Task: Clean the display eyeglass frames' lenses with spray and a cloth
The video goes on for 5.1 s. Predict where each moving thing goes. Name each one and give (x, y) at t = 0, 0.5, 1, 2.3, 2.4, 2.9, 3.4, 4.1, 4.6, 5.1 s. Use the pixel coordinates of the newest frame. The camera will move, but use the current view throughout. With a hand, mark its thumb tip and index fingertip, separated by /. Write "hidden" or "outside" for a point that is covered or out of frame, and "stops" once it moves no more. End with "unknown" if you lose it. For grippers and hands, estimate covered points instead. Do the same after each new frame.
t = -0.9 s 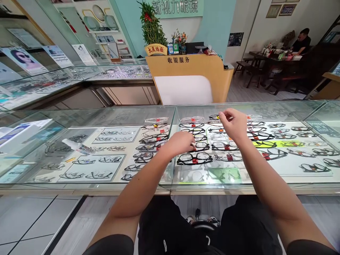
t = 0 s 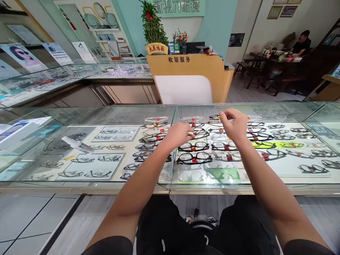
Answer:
dark eyeglasses with red tag: (194, 130) (199, 117) (200, 118) (210, 118) (211, 118) (198, 113) (196, 114) (214, 115) (214, 119) (216, 116)
beige cleaning cloth: (190, 134) (184, 130) (185, 132) (190, 130) (190, 130) (183, 129) (184, 129) (165, 138) (109, 163) (106, 164)
left hand: (193, 135)/(193, 137) (200, 121)/(194, 122) (200, 121)/(197, 120) (205, 126)/(202, 126) (204, 125)/(200, 125) (193, 115)/(190, 116) (195, 116)/(191, 116) (170, 131)/(169, 123) (106, 154)/(100, 151) (88, 144)/(74, 145)
right hand: (221, 113)/(223, 121) (201, 126)/(199, 126) (203, 125)/(202, 128) (211, 123)/(215, 106) (212, 123)/(214, 106) (214, 116)/(217, 119) (201, 126)/(203, 115) (203, 127)/(202, 116) (204, 127)/(203, 115) (208, 124)/(207, 113)

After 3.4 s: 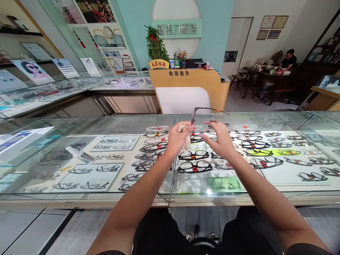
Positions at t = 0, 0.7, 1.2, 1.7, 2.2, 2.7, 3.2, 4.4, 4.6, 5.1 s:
dark eyeglasses with red tag: (197, 123) (213, 125) (213, 128) (215, 125) (219, 119) (206, 125) (196, 131) (212, 121) stops
beige cleaning cloth: (185, 137) (168, 146) (111, 173) (108, 174) stops
small white spray bottle: (79, 154) (79, 154) (79, 154) (77, 155) (139, 121) (179, 131) (184, 131) (182, 130) (180, 129) (179, 128)
left hand: (195, 125)/(192, 126) (173, 139)/(172, 132) (109, 163)/(103, 160) (92, 154)/(78, 155) (147, 119)/(145, 120) (171, 117)/(184, 135) (189, 127)/(188, 137) (188, 127)/(187, 132) (188, 127)/(185, 130) (189, 127)/(184, 129)
right hand: (202, 135)/(203, 125) (203, 135)/(202, 126) (204, 135)/(203, 125) (208, 132)/(207, 122) (212, 127)/(211, 118) (203, 136)/(197, 132) (197, 144)/(189, 143) (208, 130)/(200, 126) (208, 130)/(201, 125) (210, 128)/(202, 124)

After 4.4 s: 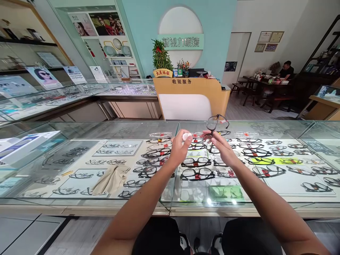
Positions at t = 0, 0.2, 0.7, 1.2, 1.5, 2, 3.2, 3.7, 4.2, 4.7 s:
dark eyeglasses with red tag: (215, 130) (215, 130) (217, 130) (216, 130) (217, 129) (215, 131) (214, 132) (215, 132) (209, 136) (205, 136)
beige cleaning cloth: (112, 179) (112, 179) (112, 179) (112, 179) (112, 179) (112, 179) hidden (162, 145) (197, 134) (200, 135)
small white spray bottle: (186, 137) (185, 136) (184, 135) (184, 135) (149, 128) (117, 144) stops
left hand: (192, 135)/(190, 139) (192, 134)/(189, 137) (192, 135)/(188, 136) (190, 136)/(188, 135) (159, 131)/(159, 128) (124, 147)/(120, 146) unknown
right hand: (211, 138)/(203, 134) (211, 138)/(204, 133) (213, 136)/(205, 132) (212, 137)/(204, 133) (214, 136)/(207, 132) (213, 139)/(206, 133) (212, 140)/(204, 135) (212, 140)/(203, 137) (208, 138)/(200, 143) (206, 141)/(198, 148)

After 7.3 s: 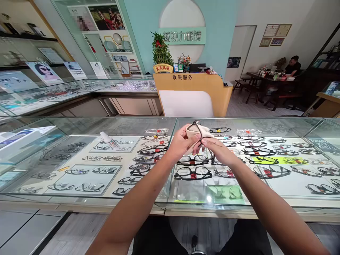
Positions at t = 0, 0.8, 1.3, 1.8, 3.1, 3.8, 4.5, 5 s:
dark eyeglasses with red tag: (199, 137) (211, 129) (207, 128) (210, 128) (210, 128) (206, 130) stops
beige cleaning cloth: (199, 133) (194, 132) (202, 146) (206, 144) (206, 144) (202, 148) (205, 146) (202, 143)
left hand: (203, 135)/(198, 133) (191, 124)/(195, 128) (207, 135)/(205, 144) (211, 145)/(212, 134) (210, 148)/(212, 137) (210, 140)/(208, 136) (208, 143)/(210, 139) (212, 142)/(204, 141)
right hand: (201, 140)/(194, 153) (213, 129)/(203, 137) (211, 130)/(199, 133) (212, 129)/(201, 131) (213, 129)/(201, 131) (208, 134)/(194, 136) (212, 128)/(201, 130) (209, 131)/(197, 132)

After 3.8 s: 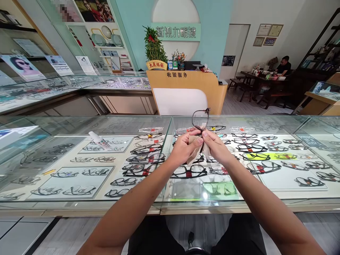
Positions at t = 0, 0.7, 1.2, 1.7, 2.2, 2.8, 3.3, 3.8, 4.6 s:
dark eyeglasses with red tag: (201, 128) (203, 127) (201, 127) (203, 127) (221, 117) (224, 112) (225, 99) (214, 102) (200, 83)
beige cleaning cloth: (197, 147) (200, 145) (197, 141) (199, 144) (185, 138) (192, 112) (180, 102) (171, 101) (162, 94)
left hand: (204, 139)/(203, 134) (202, 142)/(205, 138) (207, 140)/(199, 140) (199, 132)/(201, 138) (189, 126)/(187, 133) (215, 129)/(202, 89) (214, 115)/(202, 77) (202, 114)/(192, 85) (188, 94)/(173, 76)
right hand: (203, 133)/(189, 135) (207, 126)/(195, 128) (203, 129)/(191, 130) (204, 128)/(192, 130) (225, 115)/(215, 118) (224, 108)/(220, 128) (225, 89)/(224, 118) (218, 86)/(211, 116) (210, 95)/(221, 84)

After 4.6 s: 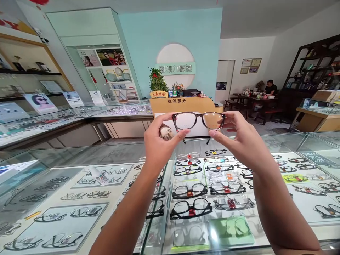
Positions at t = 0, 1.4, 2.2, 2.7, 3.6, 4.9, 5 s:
beige cleaning cloth: (166, 132) (171, 136) (172, 137) (171, 134) (168, 132) (165, 130) (165, 129)

